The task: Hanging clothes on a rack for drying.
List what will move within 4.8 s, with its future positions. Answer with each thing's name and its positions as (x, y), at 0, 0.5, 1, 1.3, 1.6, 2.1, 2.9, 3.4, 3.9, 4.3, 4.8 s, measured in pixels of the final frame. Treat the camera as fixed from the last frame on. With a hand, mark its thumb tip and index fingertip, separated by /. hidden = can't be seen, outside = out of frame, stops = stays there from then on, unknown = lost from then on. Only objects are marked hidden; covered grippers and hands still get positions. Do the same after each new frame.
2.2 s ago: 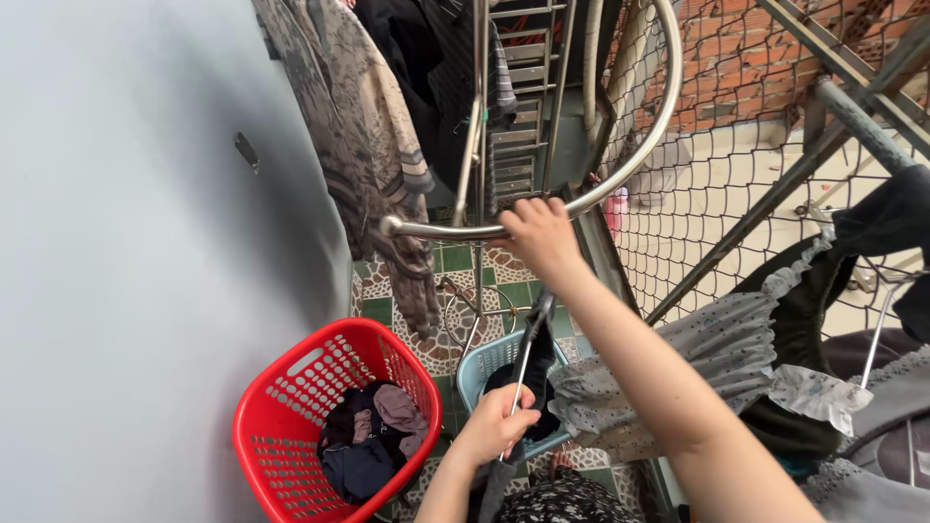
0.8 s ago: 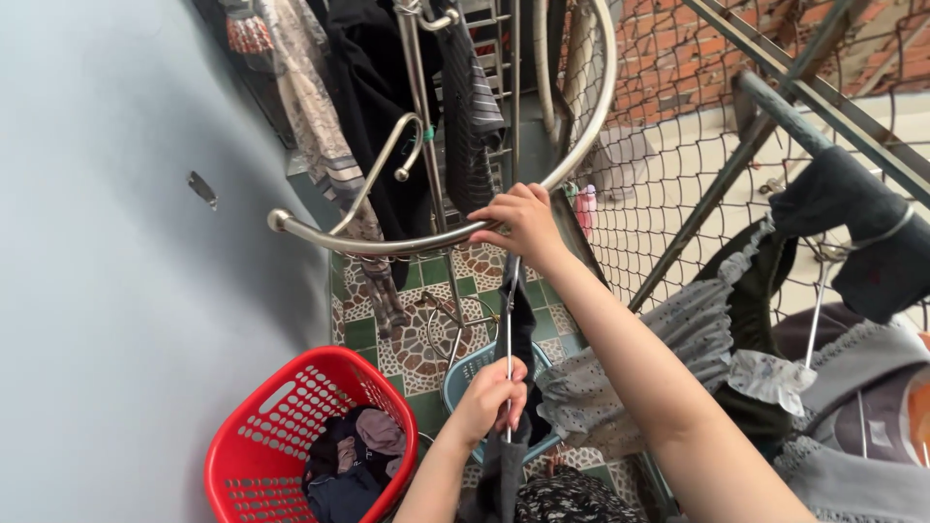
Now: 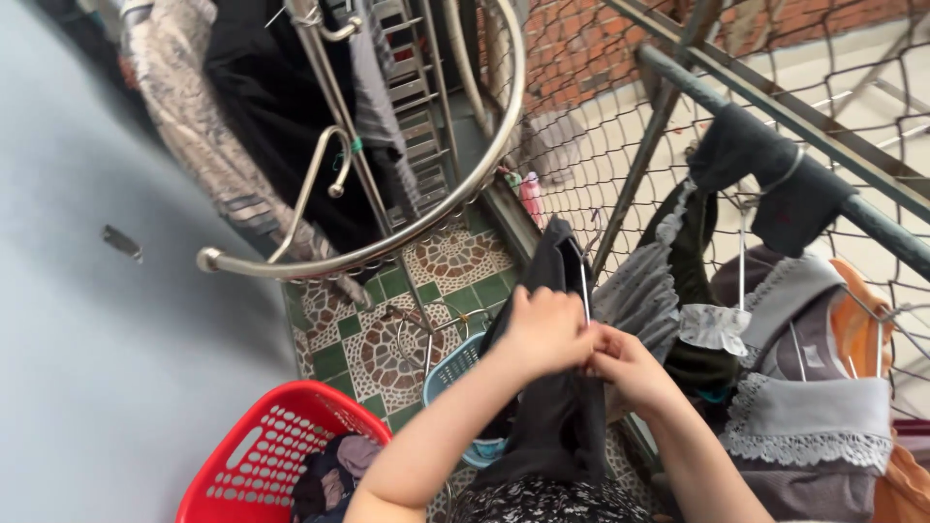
steel spiral drying rack: (356, 145) (359, 157) (351, 160) (340, 164) (334, 162) (335, 162) (352, 183) (355, 186) (353, 180) (349, 190) (350, 164)
black pants on a wire hanger: (555, 363) (573, 318) (565, 258) (552, 224) (523, 197) (495, 146) (486, 126) (477, 143) (479, 109) (379, 73) (379, 73)
left hand: (592, 321)/(573, 306) (496, 184)/(472, 194) (438, 223)/(410, 234) (408, 244)/(380, 252) (417, 227)/(389, 244) (403, 227)/(388, 251) (414, 260)/(396, 276) (415, 253)/(396, 272) (433, 222)/(411, 250) (456, 206)/(436, 228) (334, 253)/(296, 263)
right hand: (582, 352)/(572, 321) (600, 316)/(590, 297) (605, 202)/(619, 226) (584, 152)/(598, 182) (571, 120)/(585, 143) (554, 79)/(568, 111) (539, 86)/(551, 113) (544, 97)/(558, 114) (545, 65)/(549, 63) (466, 189)/(497, 141) (474, 142)/(499, 101)

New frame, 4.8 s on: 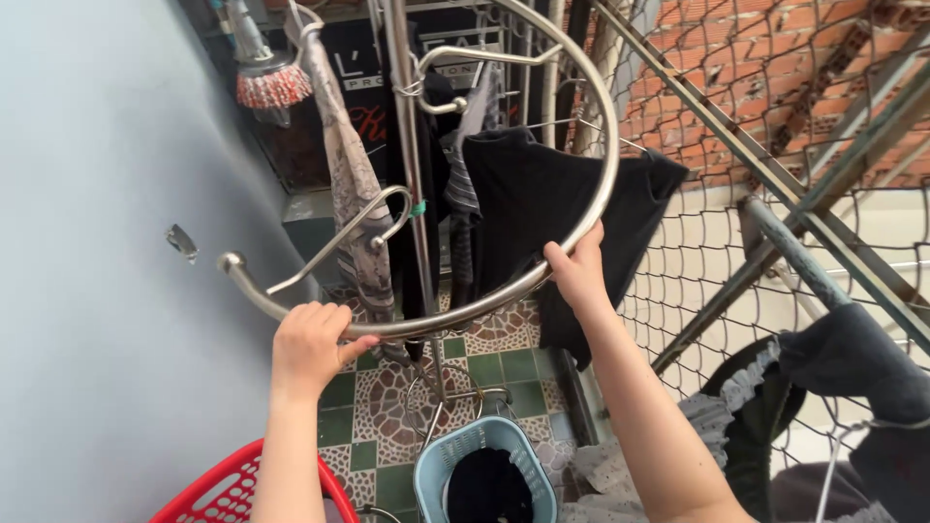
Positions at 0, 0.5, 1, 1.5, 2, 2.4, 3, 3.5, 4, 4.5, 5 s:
steel spiral drying rack: (417, 209) (446, 210) (439, 209) (437, 209) (436, 207) (447, 199) (433, 252) stops
pale pink garment: (337, 514) (337, 514) (337, 514) (337, 514) (337, 514) (337, 514) (337, 514) (337, 514) (345, 517) (257, 511) outside
left hand: (380, 335)/(339, 332) (506, 343)/(455, 346) (542, 323)/(499, 334) (389, 328)/(378, 346) (440, 323)/(431, 341) (444, 343)/(437, 339) outside (311, 521)/(315, 513) (337, 503)/(334, 492) (277, 512)/(275, 502) outside
right hand: (553, 245)/(591, 210) (615, 210)/(627, 187) (553, 236)/(568, 200) (531, 295)/(541, 308) (556, 269)/(555, 273) (495, 334)/(497, 323) (461, 460)/(457, 459) (516, 496)/(516, 498) outside outside outside

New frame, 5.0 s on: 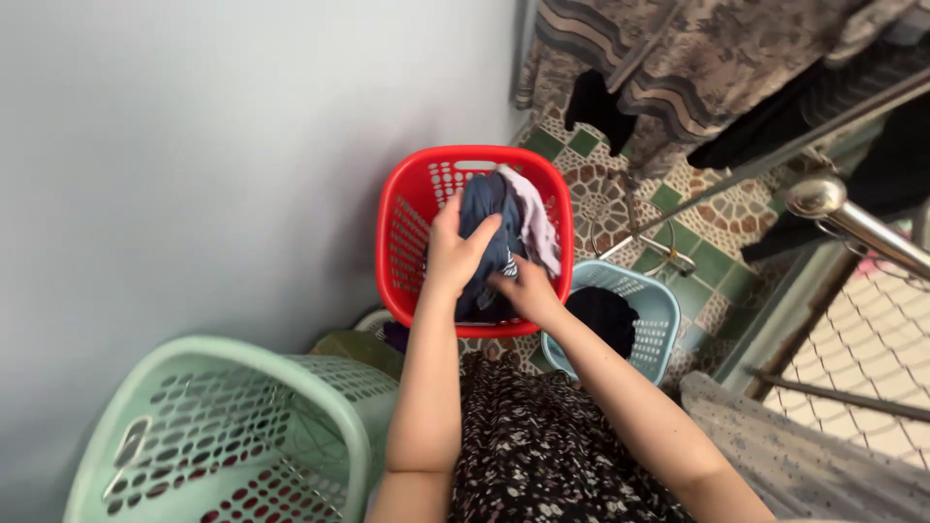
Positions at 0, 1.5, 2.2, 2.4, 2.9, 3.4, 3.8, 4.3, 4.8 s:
navy blue shorts with white lettering: (487, 240) (664, 296) (787, 352) (819, 366) (752, 452) (799, 364) (791, 343) (861, 305) (723, 284)
pale pink garment: (535, 218) hidden hidden (537, 270) stops
left hand: (496, 215)/(488, 193) (644, 295)/(737, 218) (710, 224)/(741, 228) (825, 367)/(898, 292) (723, 507)/(799, 422) (651, 232)/(653, 174) (651, 227)/(679, 145) (724, 142)/(713, 115) (626, 261)/(611, 225)
right hand: (492, 281)/(498, 259) (651, 297)/(661, 232) (845, 372)/(915, 352) (702, 399)/(721, 373) (693, 363)/(680, 358) (912, 478)/(911, 474) (908, 445)/(920, 460) outside (824, 215)/(834, 204)

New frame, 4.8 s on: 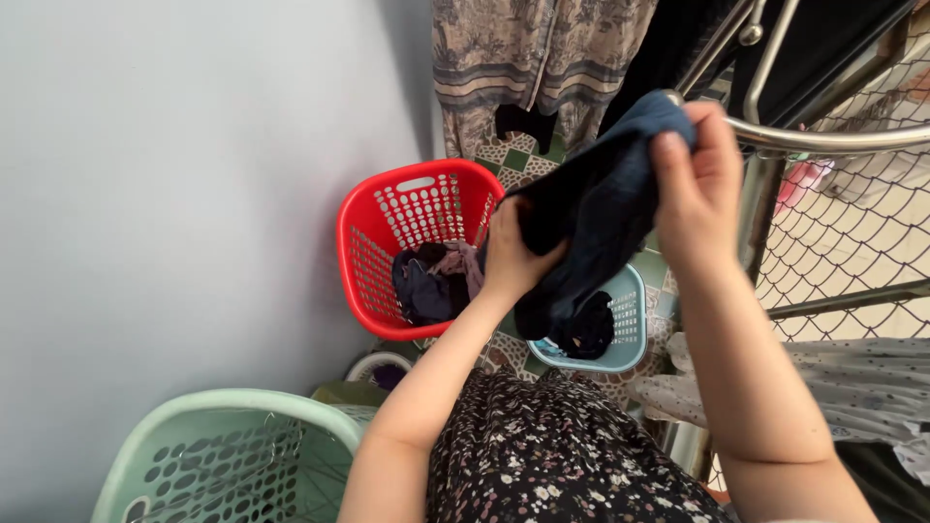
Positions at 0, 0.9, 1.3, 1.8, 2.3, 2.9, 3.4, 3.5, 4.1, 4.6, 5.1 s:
navy blue shorts with white lettering: (596, 211) (619, 261) (630, 309) (623, 273) (620, 307) (608, 300) (597, 263) (585, 262) (617, 288) (610, 297) (593, 299)
left hand: (549, 231)/(525, 203) (658, 230)/(673, 223) (575, 305)/(572, 285) (618, 263)/(636, 239) (631, 366)/(638, 356) (594, 288)/(605, 270) (593, 273)/(601, 253) (574, 265)/(582, 258) (576, 274)/(616, 262) (580, 309)/(609, 280) (573, 316)/(603, 287)
right hand: (660, 133)/(665, 121) (631, 283)/(667, 231) (708, 250)/(702, 251) (668, 306)/(666, 302) (592, 308)/(597, 288) (656, 302)/(648, 315) (621, 312)/(629, 269) (598, 338)/(598, 282) (676, 251)/(666, 260) (670, 254)/(659, 263) (623, 303)/(643, 244)

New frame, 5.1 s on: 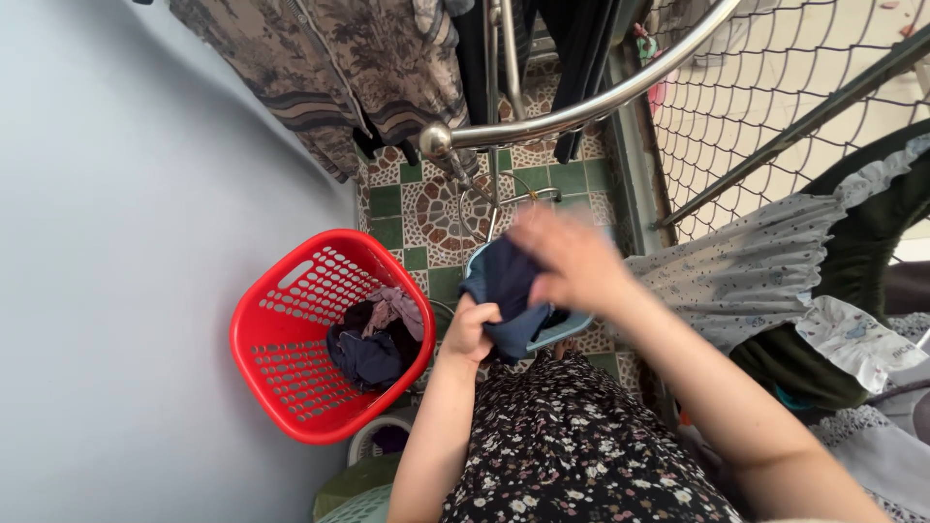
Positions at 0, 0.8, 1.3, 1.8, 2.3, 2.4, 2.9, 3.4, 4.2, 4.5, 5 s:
navy blue shorts with white lettering: (509, 291) (493, 267) (540, 293) (538, 340) (503, 278) (522, 275) (596, 286) (530, 277) (558, 267) (554, 261) (556, 277)
left hand: (498, 317)/(513, 273) (504, 249)/(494, 257) (572, 294)/(535, 320) (554, 371)/(510, 356) (382, 262)/(381, 244) (439, 257)/(438, 190) (558, 258)/(554, 231) (525, 262)/(545, 241) (542, 278)/(539, 254) (578, 292)/(578, 257) (592, 326)/(597, 292)
right hand: (525, 293)/(512, 230) (505, 308)/(508, 304) (508, 321)/(502, 306) (537, 322)/(506, 292) (636, 237)/(631, 249) (620, 242)/(624, 259) (561, 224)/(593, 219) (564, 256)/(574, 252) (599, 243)/(605, 237) (568, 277)/(560, 273) (554, 286)/(543, 277)

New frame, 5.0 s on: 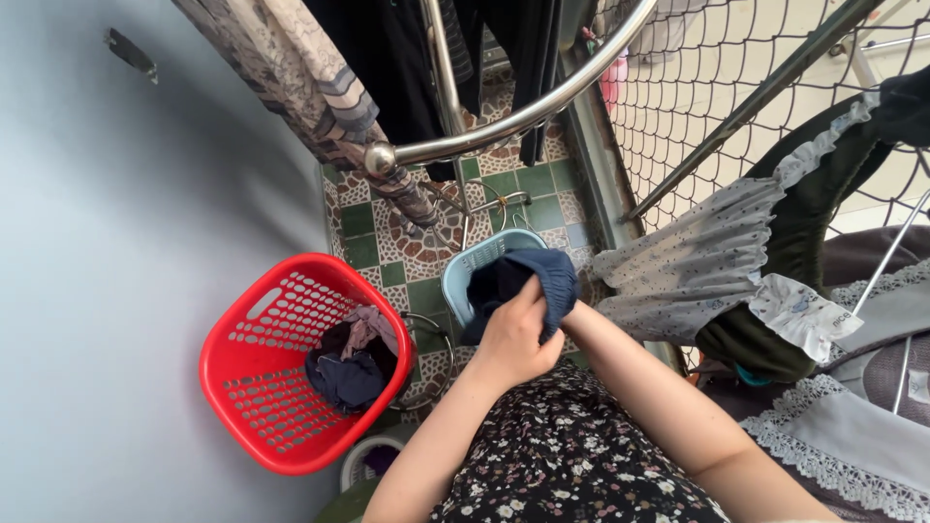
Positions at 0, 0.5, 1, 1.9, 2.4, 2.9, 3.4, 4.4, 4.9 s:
navy blue shorts with white lettering: (526, 285) (522, 285) (511, 277) (513, 289) (503, 286) (482, 273) (464, 264) (447, 275) (388, 323)
left hand: (561, 332)/(561, 297) (510, 300)/(503, 277) (505, 286)/(498, 253) (485, 272)/(501, 255) (500, 314)/(499, 272) (395, 290)/(382, 264) (487, 304)/(480, 294) (373, 265)/(379, 235) (367, 332)/(369, 307)
right hand: (528, 292)/(518, 285) (541, 299)/(520, 293) (584, 249)/(603, 236) (547, 260)/(542, 251) (531, 307)/(521, 294) (688, 176)/(671, 180) (467, 301)/(459, 285) (511, 286)/(543, 221) (394, 323)/(381, 206)

